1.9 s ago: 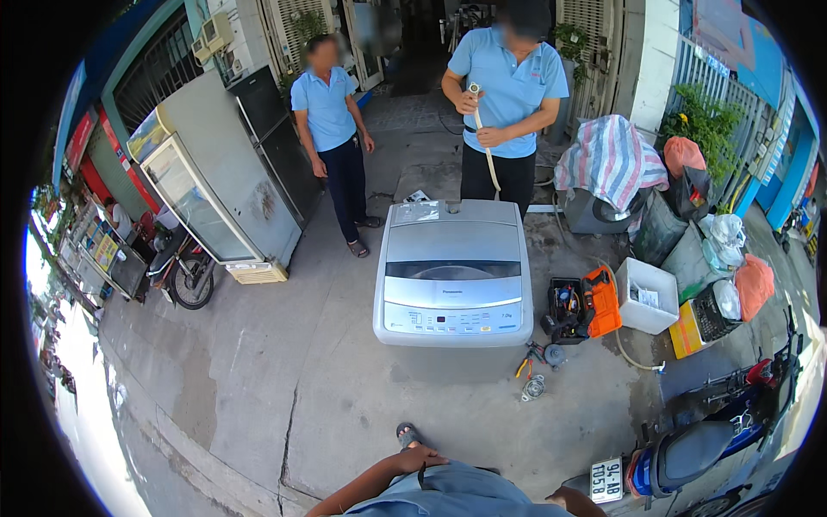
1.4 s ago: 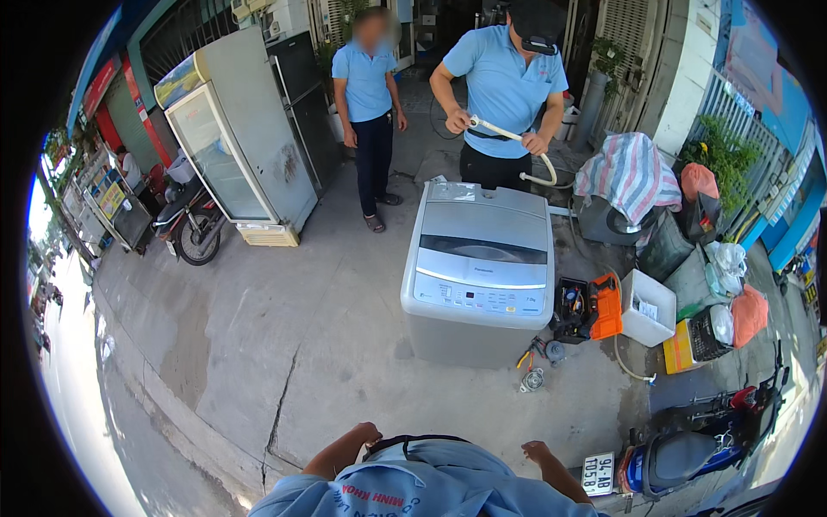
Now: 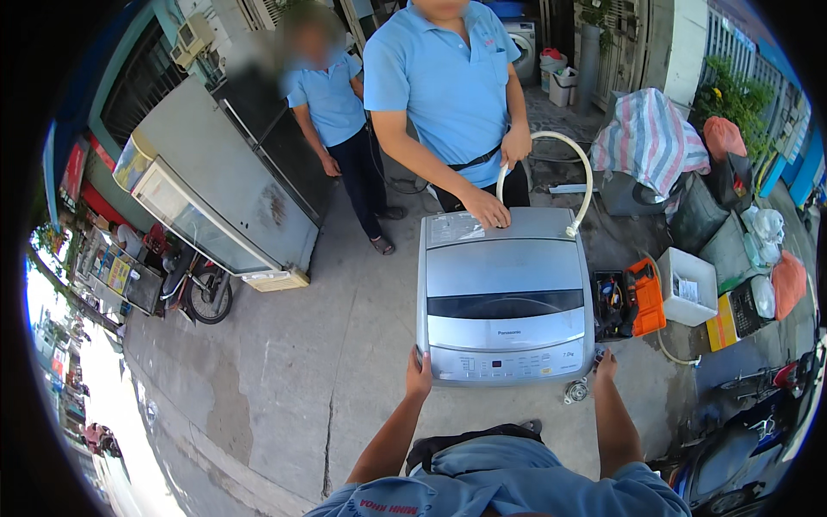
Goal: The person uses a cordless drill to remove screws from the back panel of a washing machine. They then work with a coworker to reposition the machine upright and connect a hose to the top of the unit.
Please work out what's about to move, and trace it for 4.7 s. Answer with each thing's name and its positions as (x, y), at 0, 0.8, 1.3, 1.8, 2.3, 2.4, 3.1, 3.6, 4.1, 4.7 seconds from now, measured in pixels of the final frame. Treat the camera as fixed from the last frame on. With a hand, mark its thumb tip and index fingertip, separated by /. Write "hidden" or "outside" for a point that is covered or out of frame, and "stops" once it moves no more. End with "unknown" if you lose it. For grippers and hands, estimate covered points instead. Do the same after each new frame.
left hand: (427, 354)/(413, 346) (438, 364)/(426, 340) (426, 363)/(416, 342) (429, 321)/(418, 318) (423, 322)/(409, 318) stops
right hand: (605, 348)/(597, 352) (596, 375)/(593, 375) (586, 372)/(584, 372) (594, 330)/(594, 337) (589, 331)/(586, 343) stops

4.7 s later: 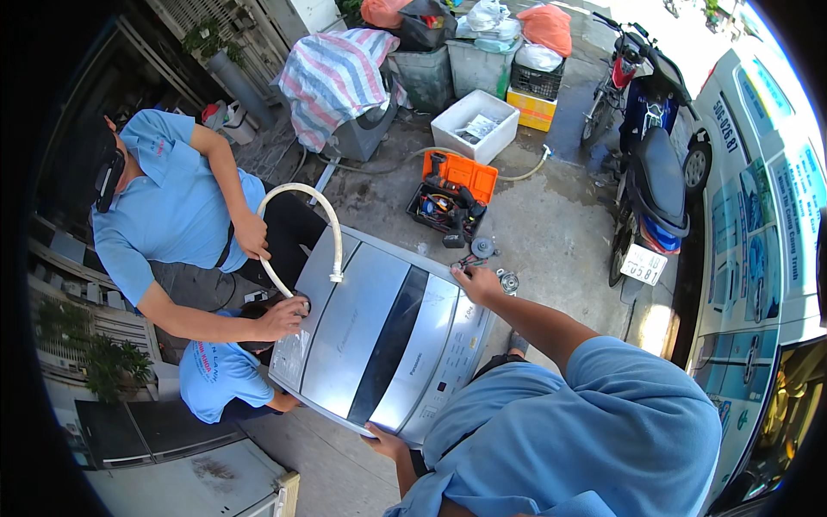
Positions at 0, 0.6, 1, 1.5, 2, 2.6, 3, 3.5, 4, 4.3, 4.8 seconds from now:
right hand: (455, 270)/(469, 276) (456, 270)/(469, 275) (456, 270)/(469, 273) (455, 271)/(469, 276) (454, 268)/(465, 273) (461, 260)/(474, 265) (462, 258)/(469, 261) (460, 250)/(468, 252) stops

